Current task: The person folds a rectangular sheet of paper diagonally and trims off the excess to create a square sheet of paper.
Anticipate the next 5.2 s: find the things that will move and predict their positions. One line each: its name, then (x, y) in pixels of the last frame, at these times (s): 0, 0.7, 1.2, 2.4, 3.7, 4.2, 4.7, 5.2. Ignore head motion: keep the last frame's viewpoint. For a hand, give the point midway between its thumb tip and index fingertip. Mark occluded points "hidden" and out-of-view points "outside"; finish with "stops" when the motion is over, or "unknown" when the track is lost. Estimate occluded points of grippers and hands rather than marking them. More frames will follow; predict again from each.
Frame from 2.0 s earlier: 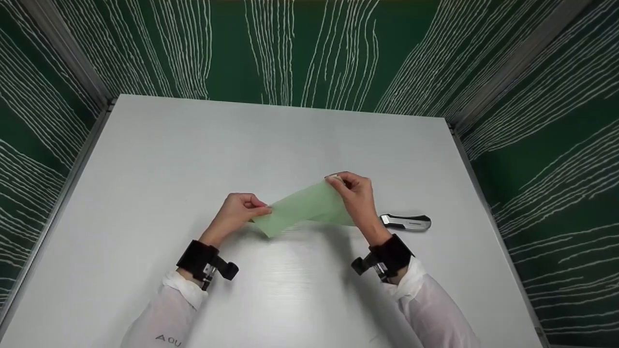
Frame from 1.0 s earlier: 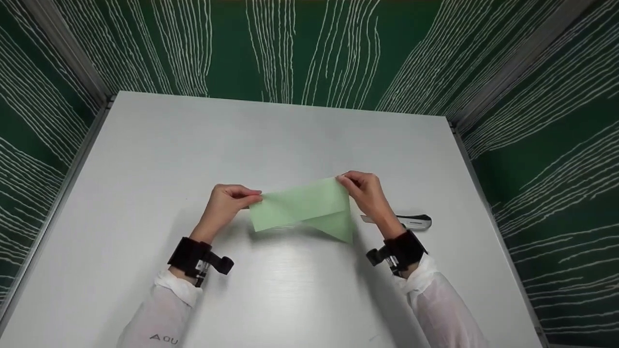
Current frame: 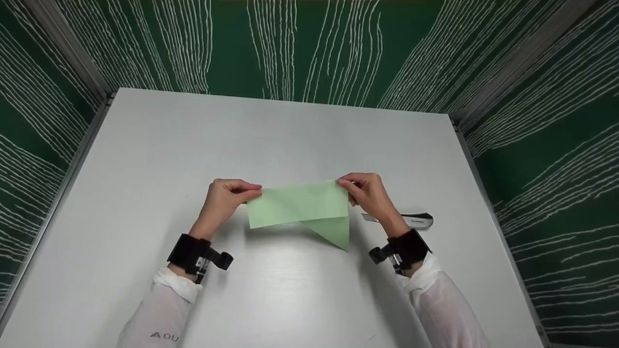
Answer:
light green paper sheet: (305, 208) (305, 209) (300, 209) (288, 222) (285, 217) (282, 216) (281, 208) (283, 207)
silver and black utility knife: (405, 220) (405, 220) (405, 220) (405, 220) (401, 220) (378, 220) (359, 225) (352, 221)
left hand: (273, 189) (268, 185) (261, 171) (320, 224) (328, 222) (321, 222) (320, 214) (322, 214)
right hand: (349, 182) (350, 185) (348, 186) (338, 213) (408, 218) (388, 219) (365, 223) (357, 217)

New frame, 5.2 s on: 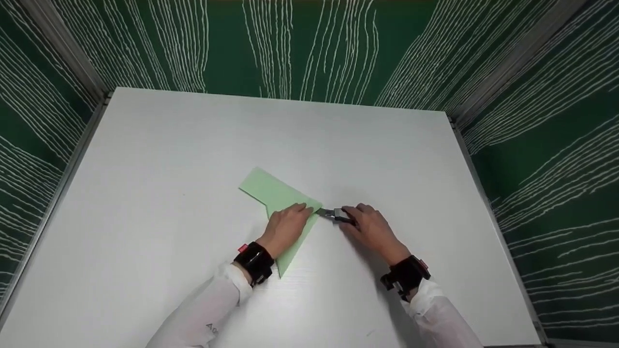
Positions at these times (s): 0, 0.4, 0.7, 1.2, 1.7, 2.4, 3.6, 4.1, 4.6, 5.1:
silver and black utility knife: (348, 217) (347, 217) (348, 215) (350, 214) (351, 213) (351, 211) (343, 209) (340, 205) stops
right hand: (354, 215) (351, 214) (352, 213) (355, 212) (357, 211) (355, 209) (346, 206) (343, 201) stops

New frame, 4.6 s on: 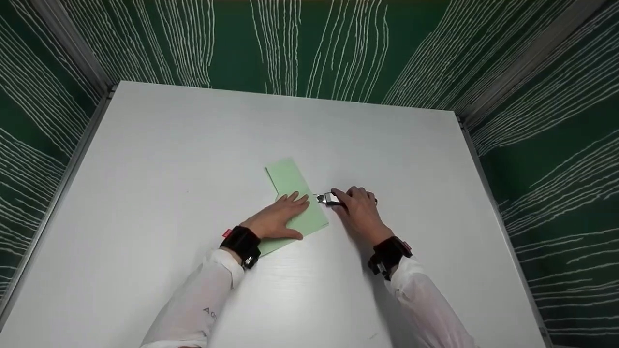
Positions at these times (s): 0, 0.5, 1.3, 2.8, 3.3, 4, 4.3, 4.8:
light green paper sheet: (295, 205) (296, 205) (307, 213) (307, 214) (309, 219) (309, 218) stops
silver and black utility knife: (341, 201) (343, 203) (354, 204) (353, 194) (353, 190) (372, 185) (381, 188) (385, 190)
right hand: (346, 196) (346, 200) (359, 200) (357, 190) (358, 186) (377, 180) (389, 181) (374, 179)

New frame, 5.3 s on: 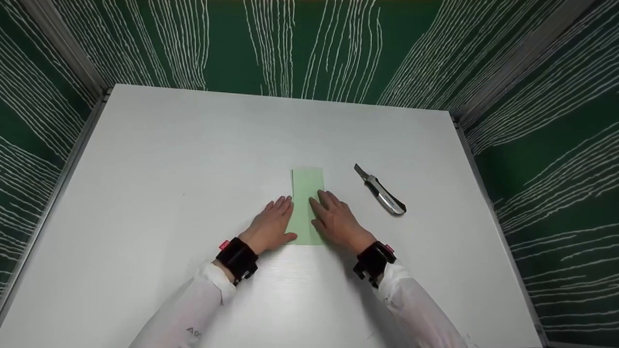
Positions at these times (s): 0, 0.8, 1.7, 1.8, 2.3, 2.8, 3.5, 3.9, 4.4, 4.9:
light green paper sheet: (300, 215) (292, 214) (282, 212) (280, 212) (284, 213) (296, 204) (294, 201) (291, 197) stops
light green paper strip: (309, 206) (306, 205) (305, 206) (303, 205) (304, 199) (336, 198) (347, 213) stops
left hand: (309, 218) (296, 223) (295, 219) (295, 220) (292, 216) (287, 214) (282, 214) (280, 213) (278, 206) (271, 193)
right hand: (325, 207) (325, 213) (313, 222) (313, 223) (328, 214) (364, 207) (366, 226) (347, 212) (325, 208) (324, 201)

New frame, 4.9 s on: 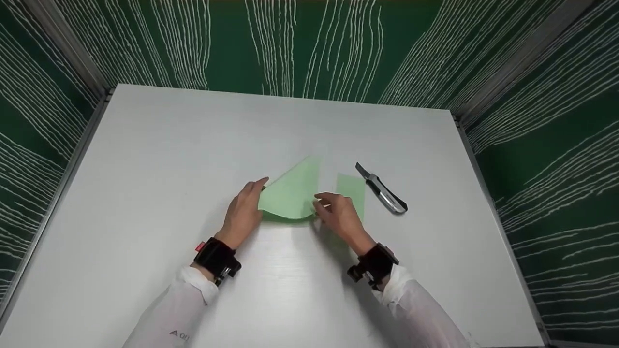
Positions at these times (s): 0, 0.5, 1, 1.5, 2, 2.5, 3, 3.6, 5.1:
light green paper sheet: (294, 193) (298, 188) (296, 190) (290, 194) (289, 198) stops
left hand: (273, 192) (274, 182) (269, 189) (267, 199) (269, 212) (280, 218) (286, 217) (289, 217) (278, 196)
right hand: (325, 199) (329, 188) (327, 194) (324, 204) (324, 212) (328, 210) (314, 210) (310, 206) (320, 190)

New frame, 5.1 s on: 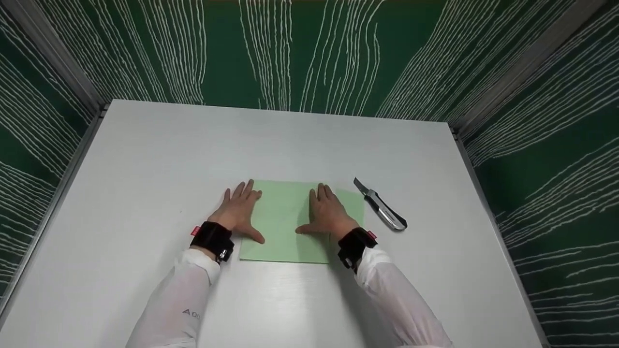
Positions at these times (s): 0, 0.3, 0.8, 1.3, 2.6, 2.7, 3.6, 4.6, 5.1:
left hand: (274, 214) (274, 213) (285, 226) (282, 221) (282, 233) (281, 228) unknown
right hand: (318, 207) (319, 210) (319, 211) (314, 220) (316, 222) (316, 223) (316, 218) (319, 220) (325, 218)

